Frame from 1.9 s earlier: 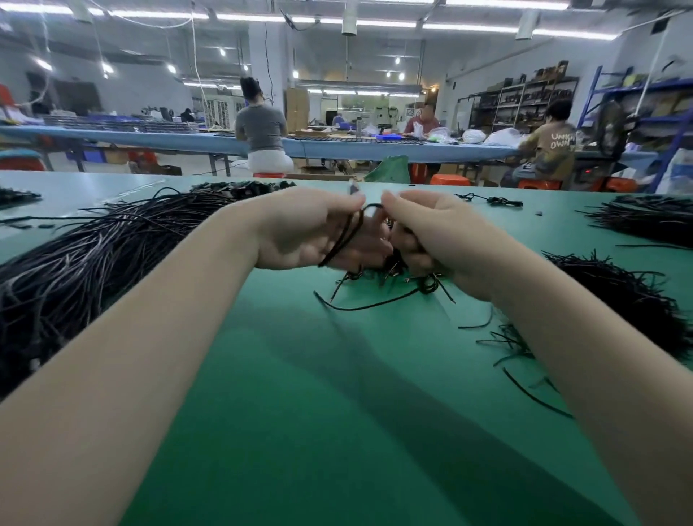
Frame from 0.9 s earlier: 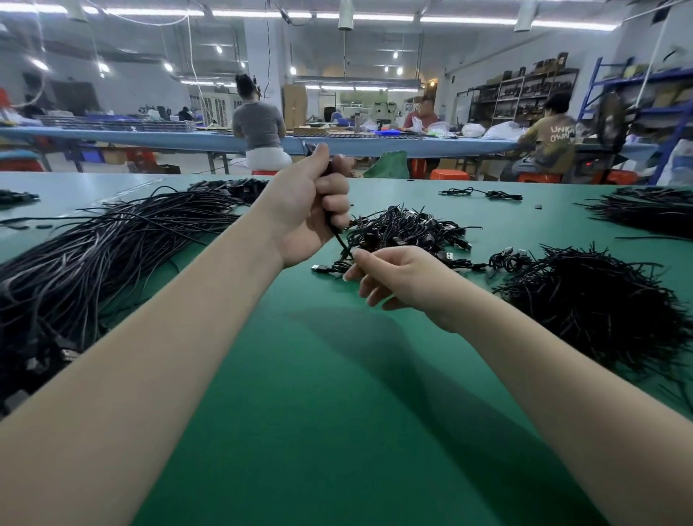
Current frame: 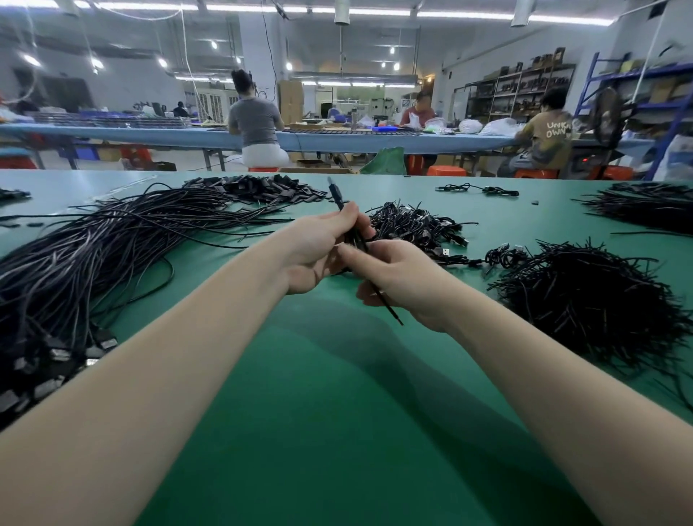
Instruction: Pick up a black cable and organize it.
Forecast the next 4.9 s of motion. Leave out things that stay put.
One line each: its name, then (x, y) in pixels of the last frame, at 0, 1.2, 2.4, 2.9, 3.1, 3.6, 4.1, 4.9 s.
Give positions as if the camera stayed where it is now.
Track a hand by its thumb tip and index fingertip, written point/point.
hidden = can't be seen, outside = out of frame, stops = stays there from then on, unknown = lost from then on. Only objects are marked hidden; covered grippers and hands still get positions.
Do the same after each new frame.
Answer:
black USB cable: (355, 239) (365, 285) (363, 272) (373, 275) (378, 274) (372, 273) (371, 270) (353, 236)
black twist tie: hidden hidden hidden (474, 315) (474, 315) (462, 319) (451, 322) (382, 243)
left hand: (356, 204)/(368, 225) (359, 279)/(355, 277) (361, 268)/(359, 287) (371, 271)/(360, 290) (373, 274)/(362, 292) (371, 275)/(360, 295) (369, 272)/(354, 293) (350, 249)/(341, 273)
right hand: (337, 246)/(340, 268) (360, 286)/(386, 304) (446, 316)/(455, 308) (646, 417)/outside (653, 466)/outside (429, 304)/(448, 264) (428, 334)/(464, 332) (388, 244)/(376, 237)

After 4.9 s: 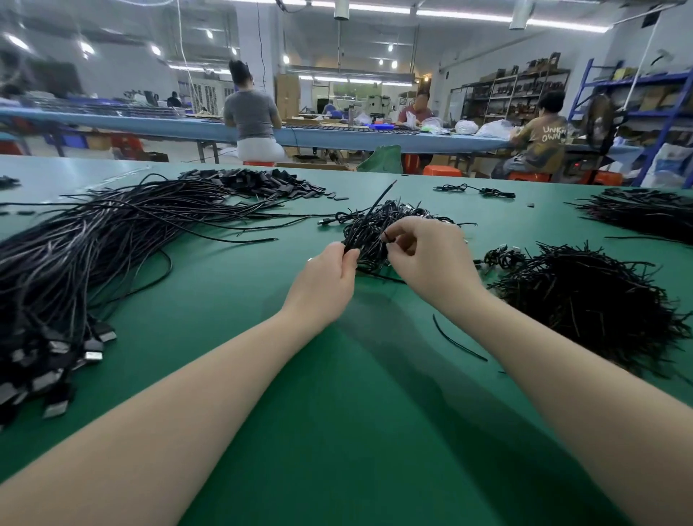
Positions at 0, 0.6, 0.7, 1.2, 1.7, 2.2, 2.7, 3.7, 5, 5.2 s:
black USB cable: (357, 233) (361, 257) (365, 256) (401, 249) (369, 245) (370, 249) (376, 249) (385, 226) (365, 256) (377, 244)
black twist tie: (386, 241) (361, 255) (360, 256) (400, 261) (372, 257) (370, 261) (374, 260) (383, 242) (372, 257) (381, 246)
left hand: (354, 245)/(345, 270) (359, 261)/(353, 266) (357, 275)/(361, 263) (393, 256)/(391, 261) (369, 251)/(375, 261) (362, 245)/(380, 258) (370, 253)/(378, 262) (377, 244)/(380, 228) (370, 257)/(371, 262) (373, 247)/(378, 252)
right hand: (392, 242)/(380, 235) (364, 248)/(359, 248) (363, 253)/(359, 254) (398, 256)/(397, 253) (372, 257)/(373, 263) (369, 259)/(367, 271) (373, 261)/(371, 272) (387, 238)/(389, 246) (394, 266)/(390, 266) (397, 253)/(395, 252)

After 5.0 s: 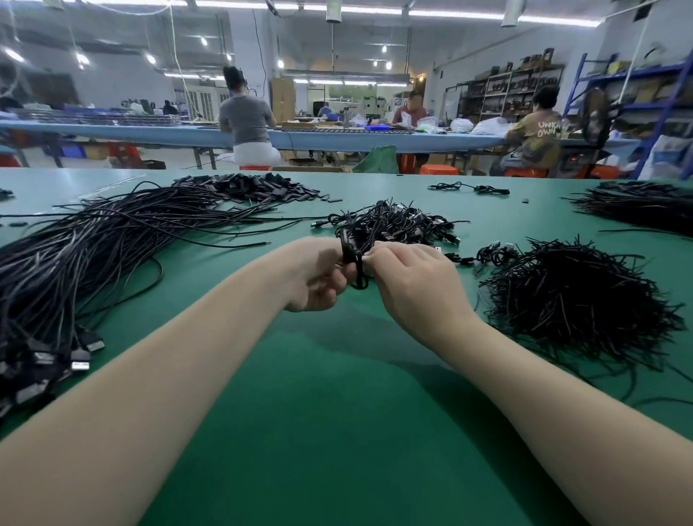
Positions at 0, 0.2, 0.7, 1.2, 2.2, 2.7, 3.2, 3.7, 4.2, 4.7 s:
black USB cable: (353, 258) (364, 246) (372, 249) (392, 198) hidden hidden hidden hidden hidden hidden
black USB cable: hidden hidden hidden hidden hidden hidden (355, 113) (370, 196) (315, 224) (319, 212)
black twist tie: (361, 258) (370, 247) (383, 243) hidden hidden hidden hidden hidden hidden hidden
left hand: (358, 259)/(358, 263) (362, 248)/(365, 254) (387, 226)/(359, 255) (284, 258)/(290, 270) (60, 268)/(16, 264) unknown
right hand: (382, 267)/(379, 267) (384, 254)/(383, 253) (393, 238)/(391, 244) (417, 199)/(416, 184) (339, 293)/(332, 292) (339, 292)/(332, 291) (332, 198)/(396, 128) (389, 178)/(382, 206) (323, 247)/(300, 263) (366, 161)/(358, 198)

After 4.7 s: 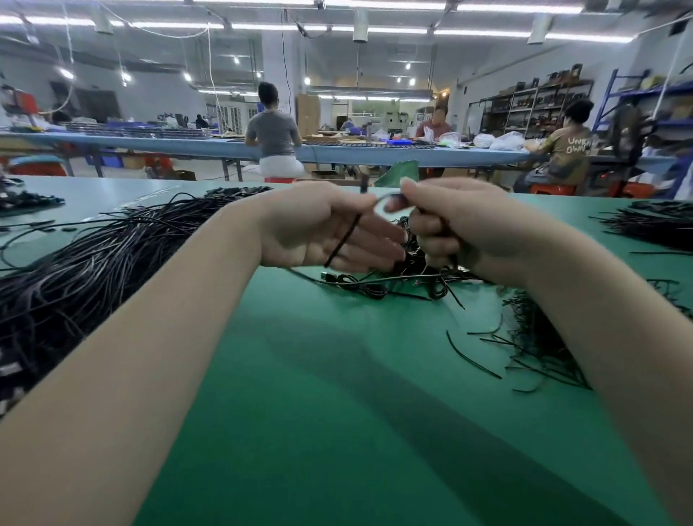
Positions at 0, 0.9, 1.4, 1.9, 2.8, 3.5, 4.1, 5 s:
black USB cable: (352, 230) (332, 205) (343, 213) (366, 255) (382, 254) (396, 287) (353, 253) (371, 268)
black twist tie: (469, 360) (469, 360) (469, 360) (469, 360) (469, 360) (469, 360) (445, 338) (378, 266)
left hand: (381, 204)/(399, 247) (332, 142)/(357, 152) (347, 161)/(368, 169) (370, 218)/(383, 228) (390, 237)/(389, 258) (400, 287)/(383, 284) (350, 262)/(351, 283) (376, 277)/(368, 287)
right hand: (398, 184)/(390, 219) (370, 262)/(381, 297) (354, 248)/(342, 272) (379, 254)/(371, 253) (384, 259)/(387, 284) (400, 280)/(405, 288) (431, 335)/(440, 337) (378, 263)/(375, 261)

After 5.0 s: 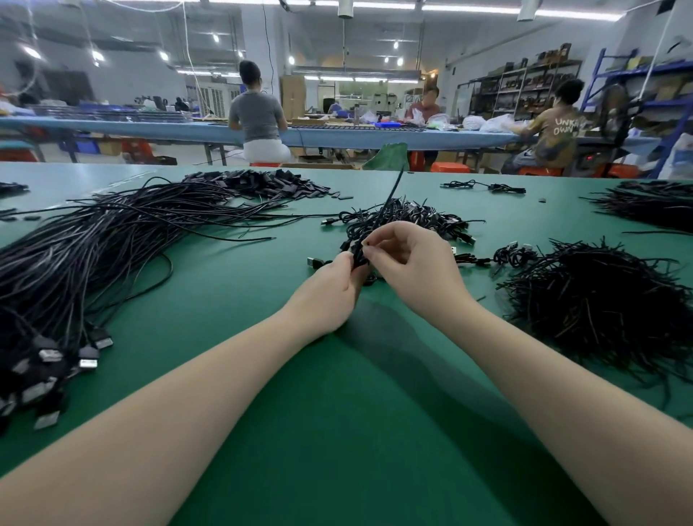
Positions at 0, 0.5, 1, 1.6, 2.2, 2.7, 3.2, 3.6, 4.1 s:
black USB cable: (358, 253) (390, 278) (421, 288) (373, 243) (378, 246) (360, 270) (370, 227) (358, 223) (366, 242)
black twist tie: (365, 249) (396, 269) (416, 273) (374, 258) (378, 265) (373, 265) (377, 226) (372, 229) (377, 238)
left hand: (364, 262)/(357, 273) (377, 279)/(366, 278) (412, 286)/(395, 289) (367, 250)/(370, 259) (371, 254)/(374, 261) (375, 254)/(363, 289) (359, 217)/(372, 194) (362, 240)/(359, 228) (366, 231)/(373, 236)
right hand: (366, 247)/(363, 245) (391, 256)/(398, 265) (417, 272)/(418, 275) (373, 257)/(375, 265) (378, 267)/(382, 270) (383, 262)/(386, 264) (376, 225)/(385, 227) (378, 234)/(378, 239) (387, 245)/(386, 249)

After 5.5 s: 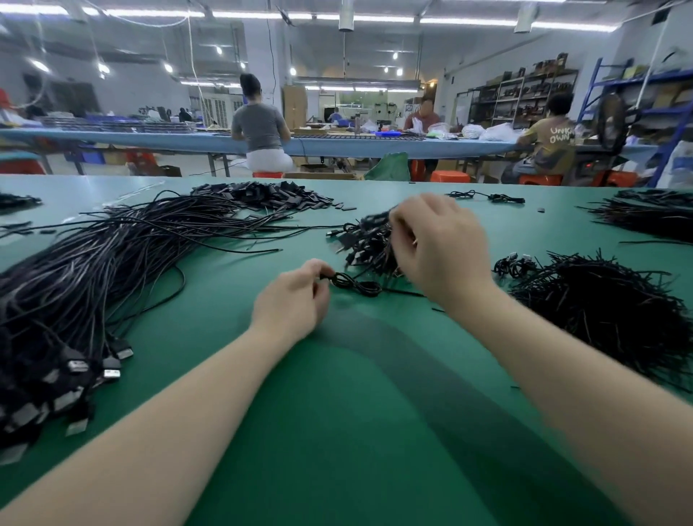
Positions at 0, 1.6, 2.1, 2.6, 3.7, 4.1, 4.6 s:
black USB cable: hidden hidden hidden (330, 89) (334, 246) (346, 261) (338, 255)
left hand: (322, 276)/(332, 270) (105, 276)/(81, 276) unknown
right hand: (399, 217)/(400, 223) (354, 313)/(344, 314) (356, 311)/(342, 312) (359, 238)/(401, 184) (358, 299)/(355, 325) (403, 193)/(428, 241) (396, 188)/(424, 224)

